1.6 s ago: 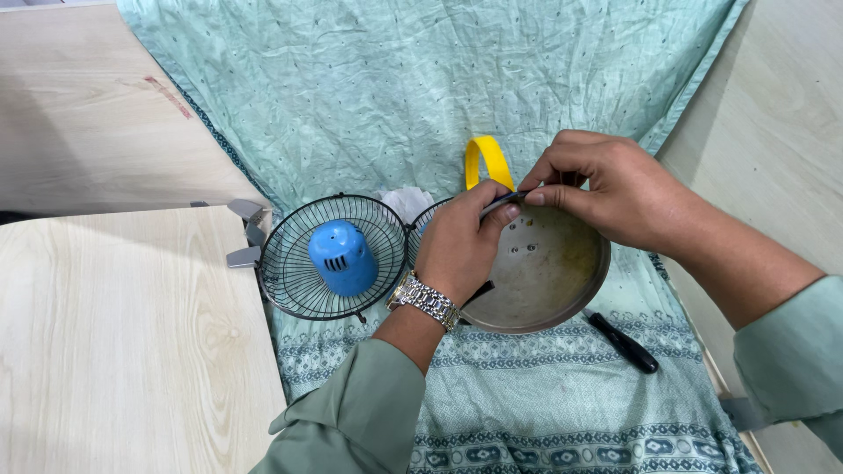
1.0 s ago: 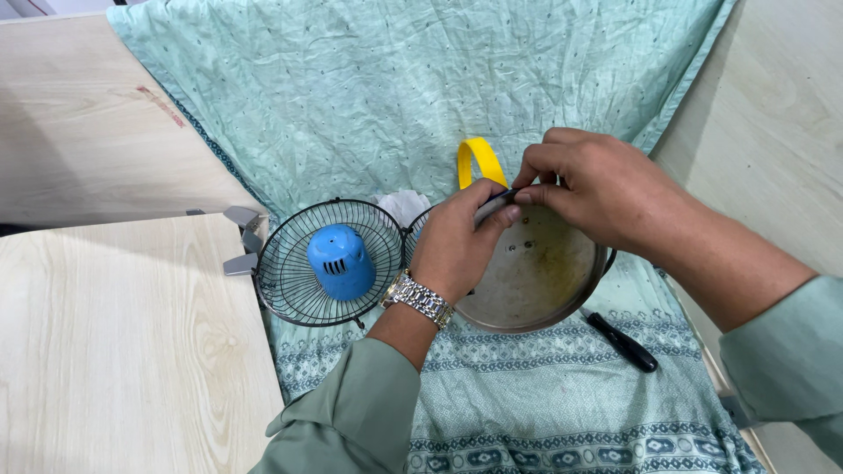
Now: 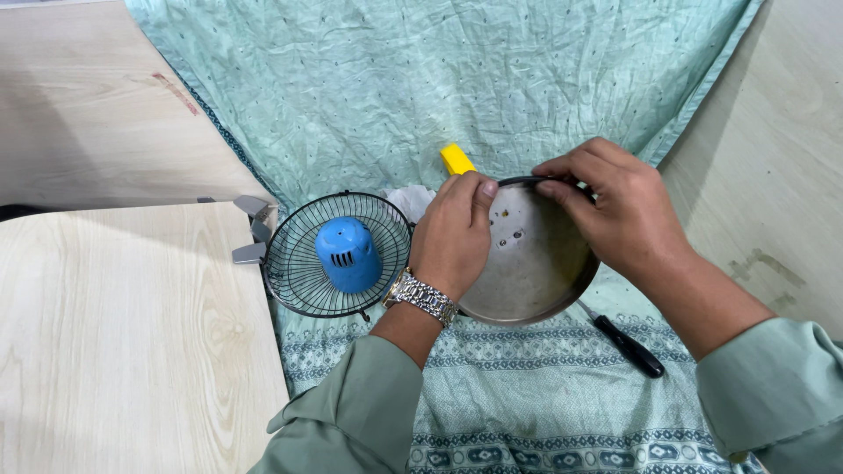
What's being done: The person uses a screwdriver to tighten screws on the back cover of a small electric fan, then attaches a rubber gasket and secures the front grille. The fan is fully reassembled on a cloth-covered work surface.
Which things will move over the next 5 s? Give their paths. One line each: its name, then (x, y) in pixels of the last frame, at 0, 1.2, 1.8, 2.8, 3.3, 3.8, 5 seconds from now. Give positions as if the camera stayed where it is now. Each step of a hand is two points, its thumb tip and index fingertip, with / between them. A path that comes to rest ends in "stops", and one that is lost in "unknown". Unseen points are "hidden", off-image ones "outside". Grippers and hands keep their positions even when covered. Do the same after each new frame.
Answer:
small fan with blue blades and yellow stand: (516, 240) (502, 252) (496, 259) (498, 258) (499, 261) (504, 260) (505, 267)
black rubber gasket: (519, 179) (497, 189) (487, 200) (500, 202) (502, 207) (509, 207) (516, 232)
left hand: (492, 180)/(490, 188) (473, 193)/(463, 211) (472, 204)/(455, 226) (479, 207)/(460, 228) (482, 213)/(462, 236) (493, 211)/(464, 240) (495, 229)/(479, 243)
right hand: (541, 189)/(537, 173) (510, 191)/(515, 184) (507, 194)/(508, 194) (517, 206)/(525, 195) (516, 208)/(524, 202) (523, 212)/(529, 205) (537, 242)/(536, 225)

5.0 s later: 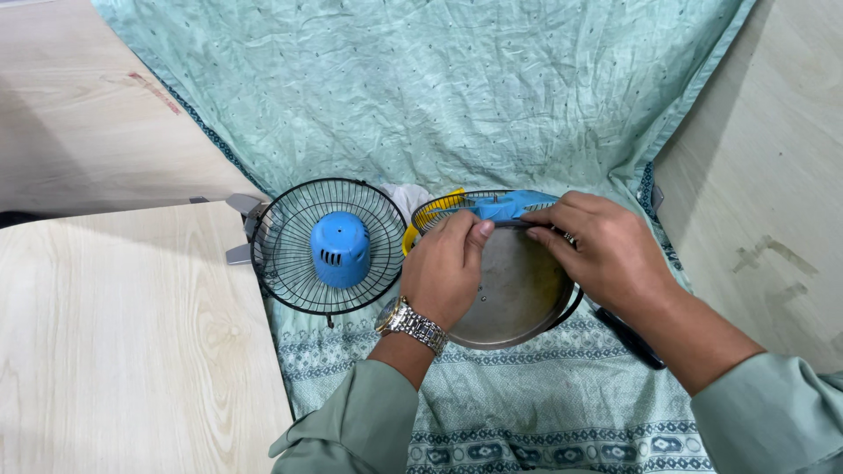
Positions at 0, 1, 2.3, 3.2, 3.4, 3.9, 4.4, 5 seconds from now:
small fan with blue blades and yellow stand: (501, 261) (499, 260) (500, 253) (527, 237) (530, 235) (506, 257) (503, 259) (498, 256)
black rubber gasket: (511, 224) (507, 228) (534, 211) (566, 171) (570, 173) (545, 306) (523, 317) (537, 322)
left hand: (488, 222)/(473, 237) (493, 229)/(464, 243) (424, 237)/(445, 260) (415, 196)/(406, 179) (510, 324)/(503, 291) (509, 322)/(512, 309) (512, 333)/(506, 321) (530, 337)/(521, 313)
right hand: (532, 234)/(532, 216) (525, 232)/(534, 231) (568, 239)/(566, 233) (567, 309)/(549, 306) (557, 315)/(543, 321) (563, 292)/(553, 276) (540, 328)/(540, 311) (565, 333)/(563, 314)

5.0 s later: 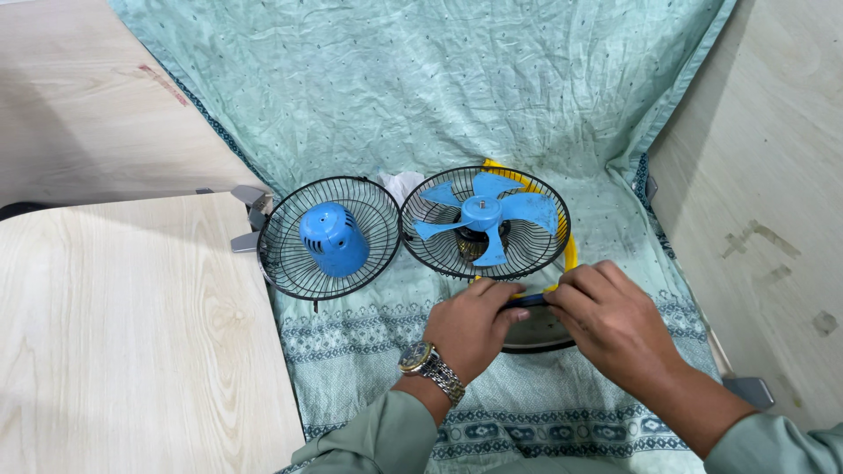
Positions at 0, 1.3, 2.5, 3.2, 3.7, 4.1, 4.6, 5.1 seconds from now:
black rubber gasket: (529, 302) (537, 295) (519, 266) (521, 272) (523, 276) (543, 279) (556, 347) (562, 345)
left hand: (523, 316)/(514, 295) (529, 306)/(514, 299) (515, 274)/(501, 278) (491, 275)/(483, 279) (510, 288)/(498, 285) (522, 291)/(511, 286) (394, 261)/(406, 284) (403, 237)/(421, 242)
right hand: (555, 312)/(553, 293) (558, 303)/(561, 292) (537, 282)/(533, 261) (547, 288)/(547, 267) (545, 283)/(543, 270) (571, 241)/(577, 221) (574, 267)/(591, 223) (586, 263)/(586, 231)

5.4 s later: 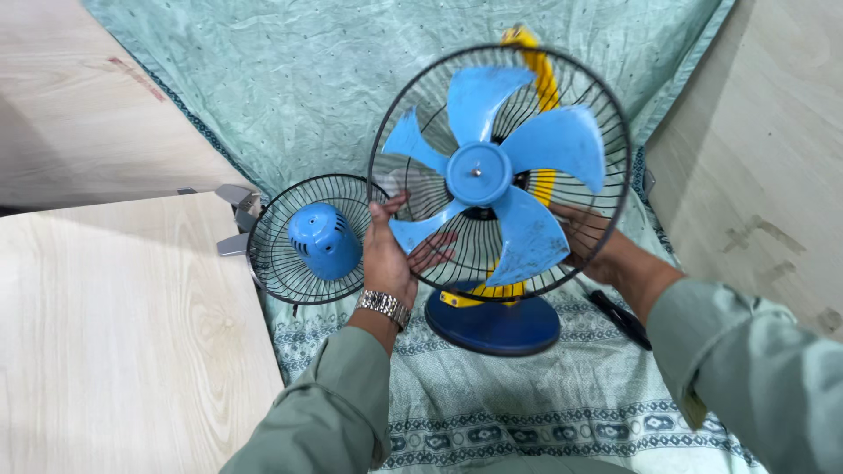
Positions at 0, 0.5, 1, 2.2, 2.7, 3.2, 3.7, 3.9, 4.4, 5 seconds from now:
small fan with blue blades and yellow stand: (490, 195) (500, 211) (472, 246) (470, 251) (466, 245) (476, 235) (468, 231) (468, 231) (479, 233) (489, 236)
blue plastic motor cover: (324, 241) (324, 241) (324, 241) (324, 241) (324, 241) (332, 234) (394, 101) (471, 84) (615, 189) (522, 200)
left hand: (371, 204)/(407, 199) (383, 203)/(423, 198) (365, 244)/(408, 242) (435, 336)/(428, 302) (392, 299)/(392, 291) (348, 235)/(299, 198) (385, 96)/(314, 14) (447, 100)/(414, 2) (463, 220)/(408, 180) (511, 227)/(447, 192)
right hand: (545, 222)/(538, 206) (535, 159)/(525, 144) (500, 175)/(500, 160) (511, 226)/(503, 218) (527, 229)/(518, 222) (571, 262)/(561, 262) (533, 116)/(552, 31) (496, 120)/outside (667, 167)/(665, 177) (551, 187)/(525, 207)

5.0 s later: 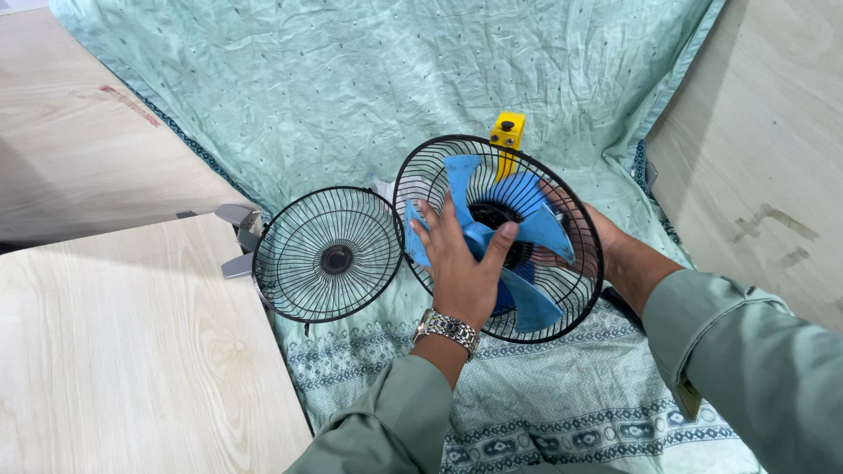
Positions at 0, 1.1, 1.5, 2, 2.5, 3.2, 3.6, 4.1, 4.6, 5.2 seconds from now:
black wire front grille: (329, 254) (325, 253) (282, 222) (251, 240) (487, 262) (494, 243) stops
left hand: (516, 231)/(447, 197) (360, 297)/(363, 289) (231, 183)/(233, 178) (141, 137)/(157, 173) (369, 171)/(383, 217) (370, 173)/(385, 214) (371, 174)/(383, 200) (370, 173)/(391, 193) (368, 178)/(392, 190) (398, 166)/(402, 194)
right hand: (552, 184)/(525, 207) (590, 262)/(570, 277) (618, 248)/(596, 250) (587, 208)/(588, 188) (643, 150)/(616, 148) (587, 181)/(596, 179) (581, 176)/(588, 174) (577, 171)/(580, 168) (574, 170)/(571, 163) (575, 160)/(571, 151)

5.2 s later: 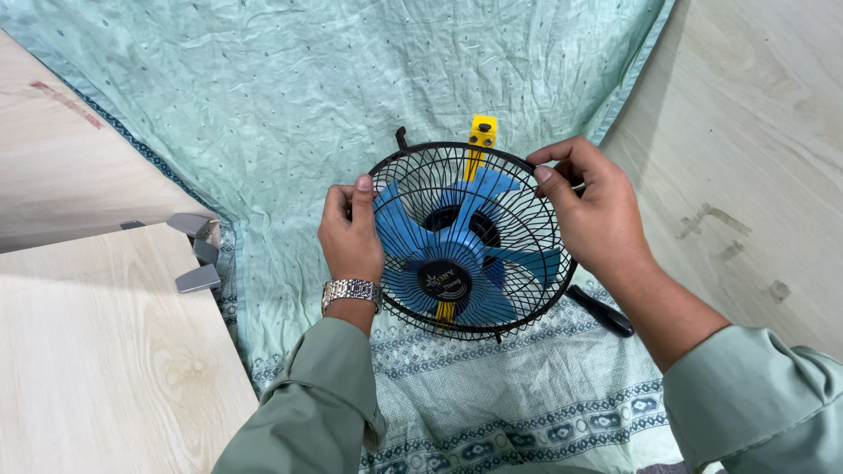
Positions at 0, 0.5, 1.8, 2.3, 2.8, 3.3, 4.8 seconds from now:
small fan with blue blades and yellow stand: (464, 240) (459, 242) (462, 246) (450, 234) (448, 238) (454, 246) (444, 226)
black wire front grille: (461, 248) (456, 250) (458, 252) (447, 239) (446, 243) (451, 252) (441, 232)
left hand: (364, 177)/(368, 205) (368, 179)/(368, 200) (330, 213)/(359, 216) (321, 211)/(341, 220) (321, 207)/(350, 225) (326, 204)/(345, 214) (387, 280)/(387, 281)
right hand: (537, 171)/(533, 162) (406, 151)/(388, 137) (567, 240)/(572, 212) (552, 208)/(547, 193) (555, 180)/(542, 205) (541, 192)/(537, 218) (527, 290)/(485, 319)

